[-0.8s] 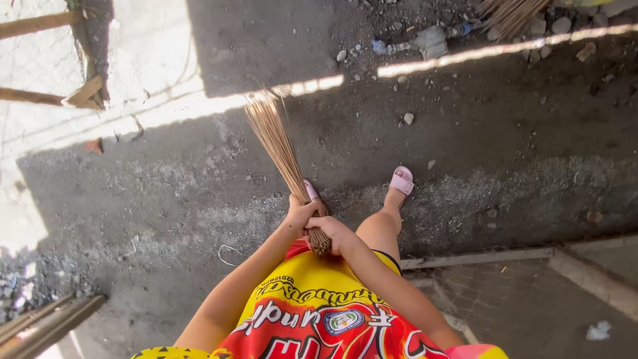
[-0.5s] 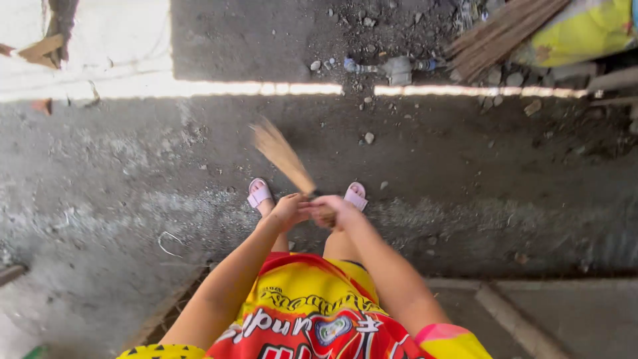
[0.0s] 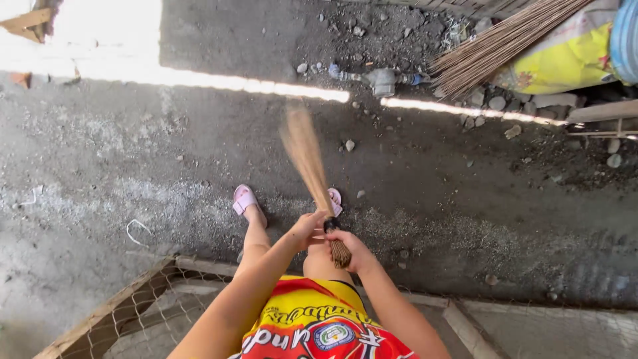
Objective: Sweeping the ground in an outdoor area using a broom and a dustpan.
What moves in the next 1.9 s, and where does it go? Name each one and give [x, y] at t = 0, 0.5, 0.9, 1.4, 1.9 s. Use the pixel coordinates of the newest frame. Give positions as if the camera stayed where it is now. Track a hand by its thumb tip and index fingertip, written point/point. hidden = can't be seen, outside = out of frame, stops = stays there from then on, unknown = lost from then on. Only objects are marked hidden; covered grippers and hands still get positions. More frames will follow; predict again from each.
brown stick broom with black band: [316, 182] [409, 179] [347, 201] [354, 196] [426, 183]
left hand: [324, 210]/[327, 215] [398, 226]/[401, 235] [382, 233]/[377, 241] [380, 247]/[369, 243] [392, 208]/[392, 206]
right hand: [329, 234]/[328, 237] [388, 230]/[382, 232] [369, 234]/[366, 240] [368, 252]/[363, 258] [408, 244]/[408, 248]

